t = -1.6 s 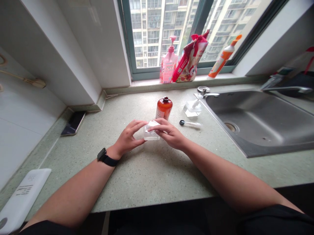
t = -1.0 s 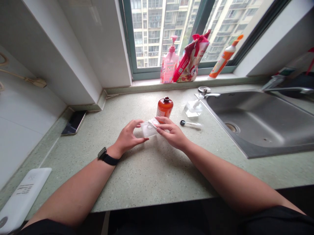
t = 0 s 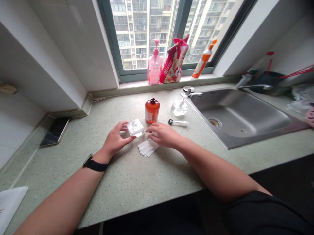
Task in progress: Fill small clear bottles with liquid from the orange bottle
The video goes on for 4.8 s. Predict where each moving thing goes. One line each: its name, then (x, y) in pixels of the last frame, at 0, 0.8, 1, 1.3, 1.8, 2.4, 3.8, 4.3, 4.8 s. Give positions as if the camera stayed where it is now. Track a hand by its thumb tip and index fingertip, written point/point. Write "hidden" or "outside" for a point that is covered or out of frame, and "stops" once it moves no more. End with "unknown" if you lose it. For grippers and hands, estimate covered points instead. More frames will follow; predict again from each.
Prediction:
white pump head with tube: (181, 123) (180, 123) (180, 121) (171, 114) (134, 105) (140, 110) (154, 98) (159, 97) (146, 105)
left hand: (136, 137)/(129, 125) (135, 137)/(129, 124) (135, 137)/(129, 124) (135, 138)/(130, 124) (136, 139)/(131, 125) (137, 140)/(132, 124) (141, 122)/(140, 124) (132, 113)/(128, 116) (117, 111)/(116, 119)
right hand: (148, 136)/(145, 135) (185, 128)/(183, 125) (184, 126)/(184, 124) (172, 120)/(172, 116) (138, 109)/(142, 103) (141, 114)/(140, 110) (152, 99)/(149, 96) (153, 99)/(150, 94) (144, 109)/(143, 106)

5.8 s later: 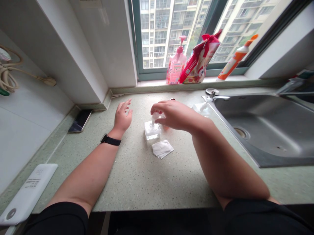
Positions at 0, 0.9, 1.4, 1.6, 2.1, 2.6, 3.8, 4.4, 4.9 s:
white pump head with tube: (156, 117) (152, 124) stops
left hand: (132, 109)/(133, 102) (151, 129)/(151, 123) (152, 136)/(151, 123) (152, 136)/(151, 123) (153, 136)/(154, 119) (153, 135)/(152, 121) (152, 135)/(152, 122) (152, 136)/(152, 124) (153, 136)/(145, 127)
right hand: (158, 120)/(152, 117) (155, 126)/(147, 125) (155, 126)/(149, 125) (150, 127)/(153, 123) (145, 116)/(153, 123) (146, 112)/(148, 118) (148, 114)/(145, 115) (151, 126)/(152, 124) (152, 126)/(152, 125)

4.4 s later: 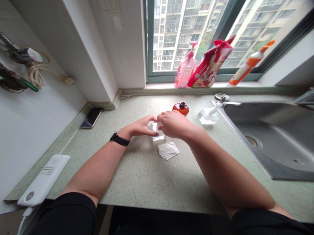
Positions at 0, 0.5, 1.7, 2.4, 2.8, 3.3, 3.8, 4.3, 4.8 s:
small clear square bottle: (158, 133) (158, 133) (178, 121) (216, 127) (213, 125) stops
white pump head with tube: (159, 125) (159, 125) (190, 110) (225, 120) (222, 118) stops
orange bottle: (181, 110) (181, 110) (181, 110) (181, 110) (181, 110) (181, 110) (175, 117) (160, 123) (154, 123)
small black cap: hidden hidden (195, 129) (195, 129) (195, 129) (195, 129) (193, 128) (191, 127) (188, 127)
left hand: (160, 137)/(159, 125) (160, 136)/(153, 128) (137, 106)/(136, 113) (145, 116)/(141, 120) (145, 116)/(142, 121) (146, 116)/(142, 121) (158, 128)/(156, 113) (161, 132)/(156, 118) (156, 133)/(150, 120)
right hand: (159, 127)/(160, 125) (160, 127)/(159, 126) (188, 111)/(184, 109) (222, 122)/(220, 120) (220, 119)/(216, 115) (216, 105)/(218, 98) (170, 120)/(184, 105) (177, 124)/(178, 114) (189, 129)/(183, 125)

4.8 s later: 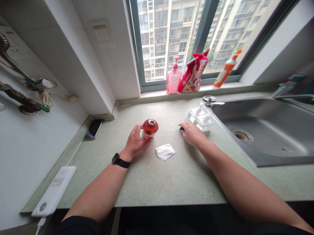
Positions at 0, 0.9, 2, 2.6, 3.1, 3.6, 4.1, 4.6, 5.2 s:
orange bottle: (149, 129) (154, 132) (153, 133) (153, 133) (154, 134) (154, 134) (154, 134) (155, 135) (162, 129)
small black cap: (182, 129) (172, 128) (167, 132) (166, 132) (167, 134) (167, 133) (167, 132) (168, 133) (177, 126)
left hand: (153, 137)/(146, 126) (152, 139)/(150, 127) (149, 140)/(152, 128) (149, 139)/(152, 127) (149, 140)/(152, 129) (151, 140)/(152, 129) (151, 140)/(153, 129) (153, 141)/(153, 129) (154, 141)/(150, 125)
right hand: (182, 130)/(177, 128) (173, 127)/(175, 130) (168, 135)/(166, 132) (167, 136)/(166, 130) (167, 136)/(167, 137) (168, 134)/(168, 132) (168, 136)/(167, 131) (168, 136)/(167, 134) (175, 129)/(175, 126)

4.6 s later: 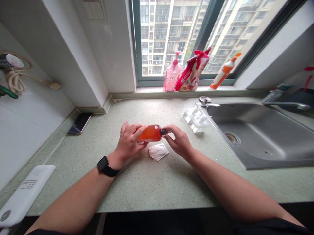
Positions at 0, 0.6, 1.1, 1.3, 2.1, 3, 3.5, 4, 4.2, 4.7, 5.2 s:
orange bottle: (149, 133) (157, 128) (187, 118) (186, 120) (184, 116) stops
small black cap: (163, 132) (174, 125) (196, 110) (195, 109) (189, 107) stops
left hand: (146, 140)/(147, 127) (148, 140)/(145, 122) (145, 136)/(143, 124) (145, 137)/(143, 124) (145, 136)/(145, 125) (148, 139)/(139, 146) (147, 139)/(138, 144) (149, 141)/(142, 146) (150, 144)/(146, 147) (153, 161)/(153, 154) (155, 156)/(156, 156)
right hand: (163, 135)/(162, 133) (171, 128)/(171, 125) (194, 110)/(195, 109) (194, 110)/(195, 107) (185, 116)/(193, 104) (160, 138)/(169, 144) (160, 141)/(166, 145) (162, 145)/(164, 146) (166, 155)/(164, 152) (165, 145)/(165, 147) (168, 146)/(168, 148)

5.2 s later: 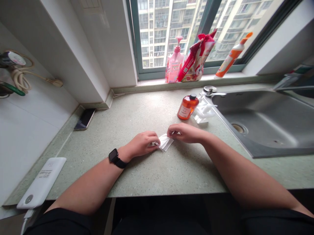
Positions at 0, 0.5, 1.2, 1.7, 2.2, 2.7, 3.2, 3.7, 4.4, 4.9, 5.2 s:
orange bottle: (187, 107) (187, 107) (187, 107) (187, 107) (187, 107) (187, 107) (187, 107) (187, 107) (186, 108) (152, 114) (145, 120)
small black cap: (193, 96) (193, 96) (193, 96) (193, 96) (193, 96) (193, 96) (193, 96) (193, 96) (193, 96) (160, 104) (154, 110)
left hand: (158, 147)/(159, 147) (160, 146)/(162, 147) (161, 147)/(163, 149) (160, 147)/(163, 150) (160, 148)/(163, 149) (160, 148)/(163, 150) (159, 146)/(162, 141) (145, 125)/(143, 130) (143, 124)/(144, 122) (148, 127)/(140, 113) (150, 130)/(144, 114)
right hand: (171, 137)/(171, 140) (172, 135)/(172, 136) (170, 138)/(166, 139) (171, 137)/(166, 137) (172, 138)/(165, 137) (172, 139)/(165, 137) (170, 133)/(164, 131) (169, 128)/(174, 133) (188, 98)/(190, 96) (158, 107)/(159, 106) (152, 112)/(154, 112)

